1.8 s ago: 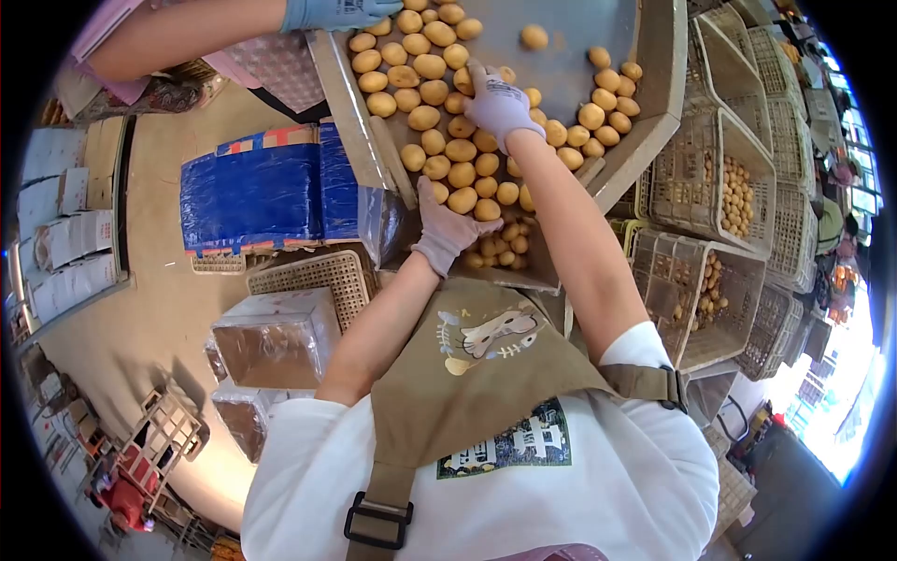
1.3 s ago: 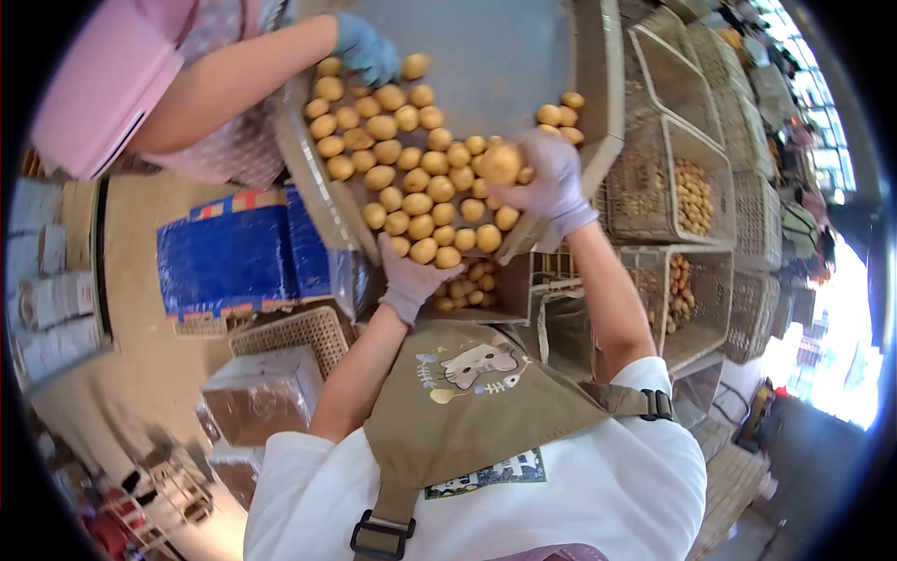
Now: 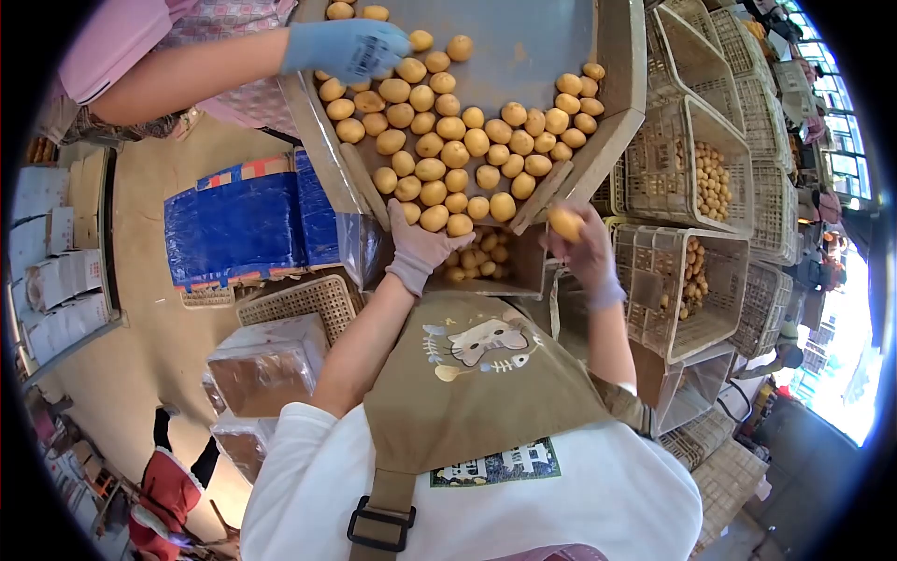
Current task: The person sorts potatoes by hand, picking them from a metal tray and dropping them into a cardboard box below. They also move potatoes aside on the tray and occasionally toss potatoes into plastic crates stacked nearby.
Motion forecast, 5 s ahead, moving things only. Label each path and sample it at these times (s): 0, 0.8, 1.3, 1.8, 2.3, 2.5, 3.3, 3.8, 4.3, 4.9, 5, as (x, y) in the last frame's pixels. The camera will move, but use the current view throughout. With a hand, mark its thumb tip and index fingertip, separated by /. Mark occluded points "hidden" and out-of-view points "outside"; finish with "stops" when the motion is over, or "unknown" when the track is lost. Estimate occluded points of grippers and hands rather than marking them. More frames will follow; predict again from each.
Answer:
left hand: (390, 194)/(440, 183) (392, 198)/(437, 183) (394, 193)/(438, 181) (399, 198)/(436, 191) (405, 196)/(432, 191) (394, 201)/(434, 187) (388, 194)/(431, 186) (398, 189)/(438, 180) (407, 207)/(425, 207) (391, 196)/(439, 189) (392, 196)/(439, 188)
right hand: (579, 225)/(559, 205) (540, 154)/(545, 136) (506, 211)/(504, 192) (461, 202)/(455, 182) (456, 199)/(443, 168) (476, 222)/(465, 186) (371, 136)/(359, 111) (578, 300)/(592, 276) (468, 207)/(460, 183) (536, 177)/(536, 162) (542, 170)/(538, 152)

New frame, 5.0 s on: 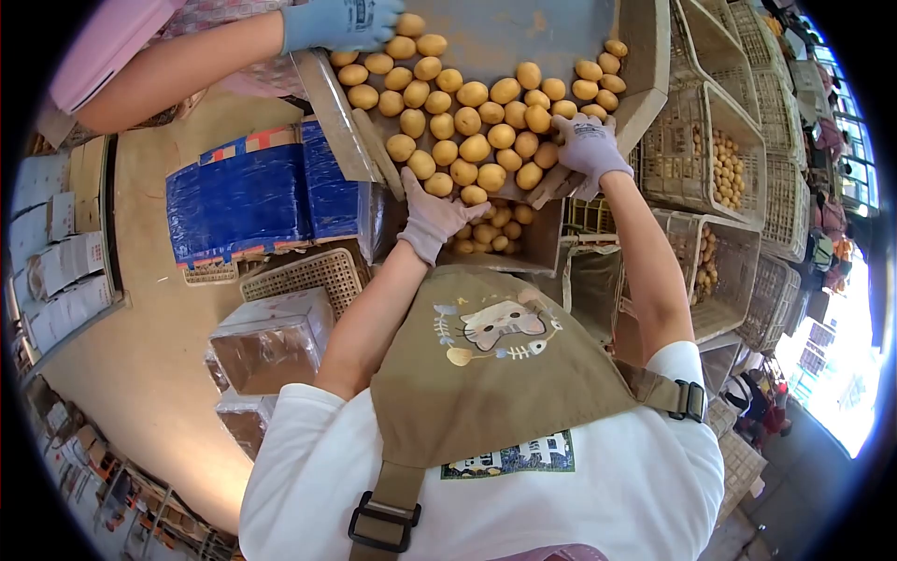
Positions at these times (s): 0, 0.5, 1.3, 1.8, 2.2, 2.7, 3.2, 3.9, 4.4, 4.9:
brownish potato: (528, 175) (528, 175) (568, 201) (591, 217) hidden hidden hidden hidden hidden hidden
left hand: (405, 165)/(455, 158) (405, 165)/(455, 156) (423, 171)/(440, 170) (400, 165)/(448, 155) (413, 164)/(460, 161) (411, 171)/(434, 170) (409, 164)/(442, 167) (406, 163)/(454, 160) (423, 164)/(447, 167) (401, 159)/(451, 159)
right hand: (563, 144)/(558, 125) (552, 161)/(567, 153) (509, 142)/(513, 131) (584, 225)/(594, 199) (531, 183)/(533, 155) (491, 187)/(481, 166) (526, 116)/(519, 96) (503, 219)/(491, 183) (504, 180)/(505, 152) (476, 164)/(474, 134)

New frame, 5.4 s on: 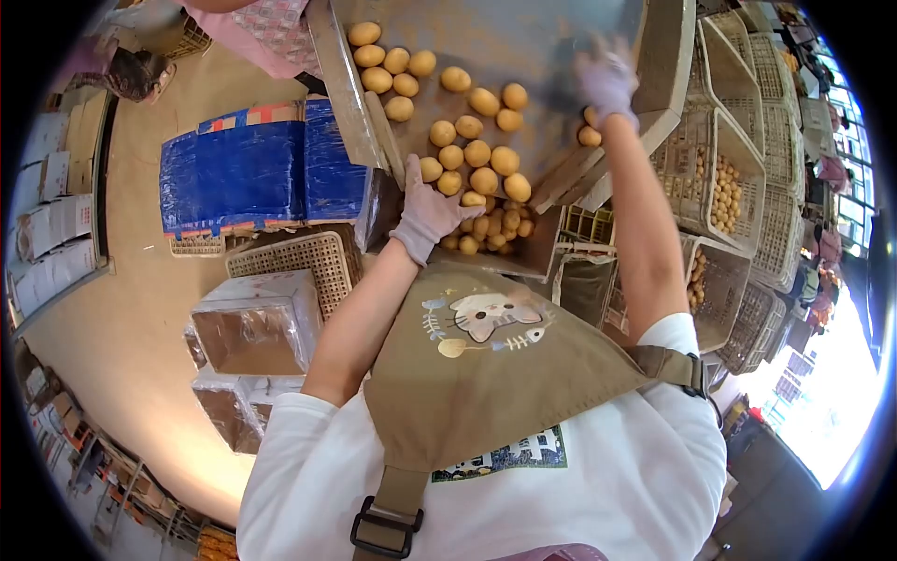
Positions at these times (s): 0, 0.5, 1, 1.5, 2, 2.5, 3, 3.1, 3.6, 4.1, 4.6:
small yellow potato: hidden (479, 111) (479, 111) (475, 90) (577, 235) hidden hidden hidden hidden hidden hidden
round yellow potato: hidden (505, 95) (505, 95) (505, 95) (505, 95) (515, 101) (733, 282) hidden hidden hidden hidden
oval yellow potato: hidden (533, 115) (533, 115) (533, 115) (533, 115) (533, 115) (533, 115) (533, 115) (533, 115) (533, 115) (586, 257)
left hand: (412, 154)/(458, 151) (411, 156)/(464, 150) (422, 162)/(470, 162) (434, 160)/(481, 156) (441, 167)/(474, 152) (432, 154)/(477, 150) (499, 190)/(481, 160) (506, 196)/(488, 164) (429, 157)/(471, 156) (477, 170)/(487, 151) (483, 184)/(480, 155)
right hand: (586, 53)/(590, 47) (521, 174)/(525, 150) (461, 163)/(463, 140) (471, 121)/(469, 91) (563, 242)/(583, 215) (514, 114)/(522, 92) (690, 241)/(696, 231) (645, 212)/(652, 198) (484, 181)/(485, 154) (556, 182)/(558, 152) (580, 278)/(583, 256)

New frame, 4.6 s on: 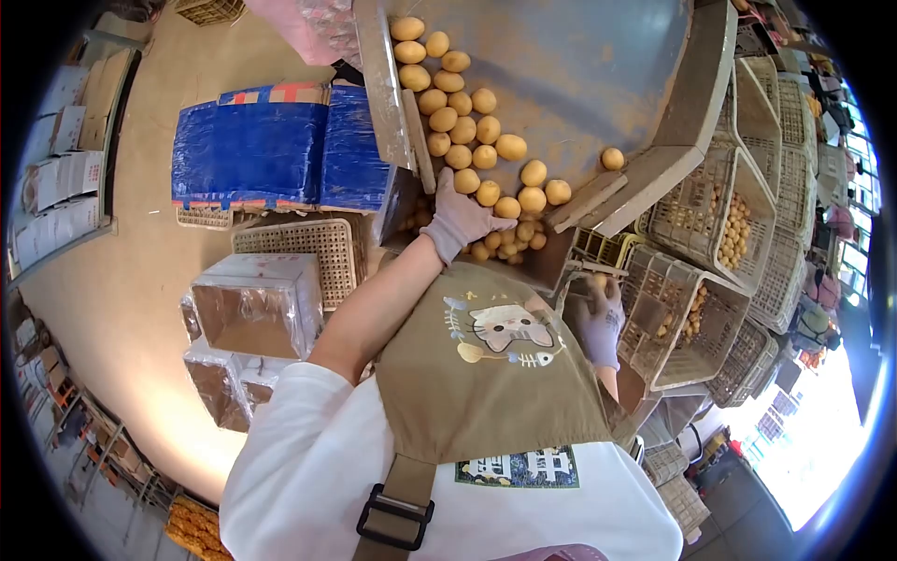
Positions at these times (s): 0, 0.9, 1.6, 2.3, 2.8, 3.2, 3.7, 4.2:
left hand: (509, 198)/(507, 167) (434, 160)/(483, 163) (443, 162)/(492, 164) (440, 165)/(489, 166) (444, 165)/(495, 165) (475, 177)/(491, 166) (441, 160)/(487, 165) (443, 161)/(494, 163)
right hand: (588, 299)/(593, 279) (470, 164)/(454, 129) (524, 230)/(523, 201) (583, 190)/(579, 171) (503, 218)/(503, 187) (466, 172)/(459, 150) (599, 155)/(606, 143) (505, 167)/(499, 144)

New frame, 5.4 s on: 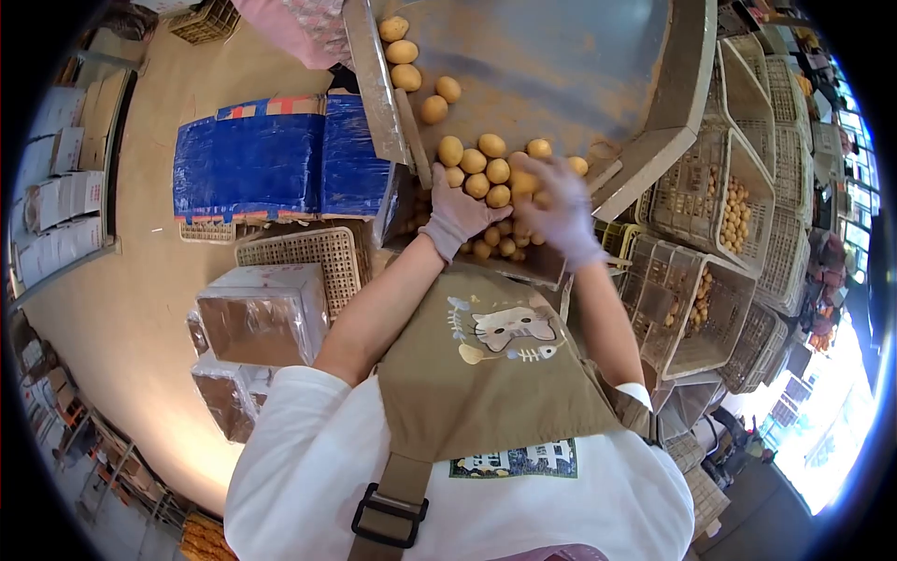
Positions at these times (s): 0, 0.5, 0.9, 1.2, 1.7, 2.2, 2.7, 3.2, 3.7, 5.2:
right hand: (538, 189)/(535, 161) (498, 199)/(489, 173) (499, 166)/(498, 152) (456, 131)/(454, 109) (635, 160)/(655, 147) (561, 163)/(563, 143) (455, 96)/(443, 73) (548, 124)/(538, 96) (513, 128)/(504, 106) (524, 224)/(514, 187)

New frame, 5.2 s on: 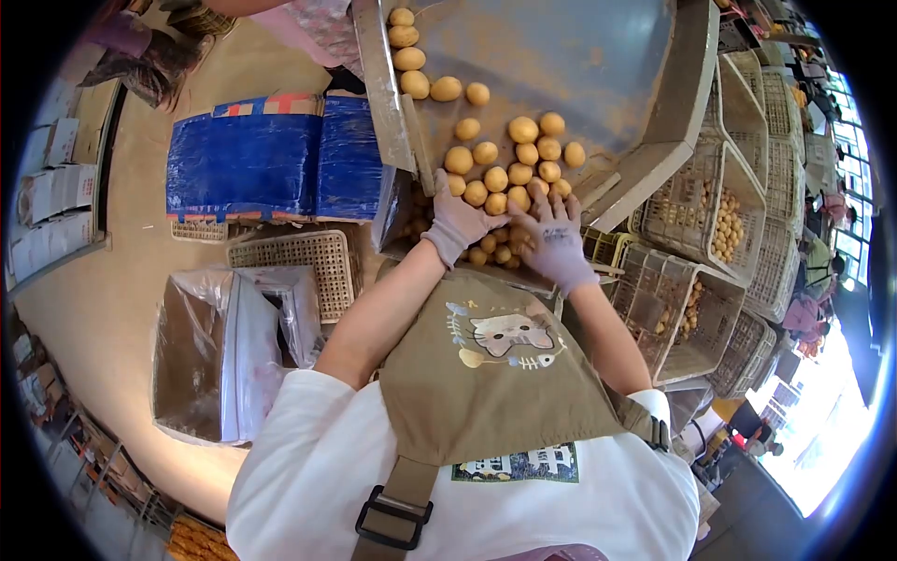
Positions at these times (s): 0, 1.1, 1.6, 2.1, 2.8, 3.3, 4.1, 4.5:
left hand: (447, 167)/(490, 158) (465, 178)/(480, 175) (446, 168)/(474, 167) (442, 167)/(489, 176) (443, 167)/(489, 172) (443, 168)/(488, 171) (441, 167)/(489, 169) (472, 171)/(508, 165)
right hand: (524, 233)/(515, 197) (528, 182)/(534, 157) (480, 182)/(468, 149) (506, 205)/(500, 166) (504, 204)/(499, 164) (503, 203)/(499, 164) (498, 138)/(491, 120) (631, 203)/(637, 183)

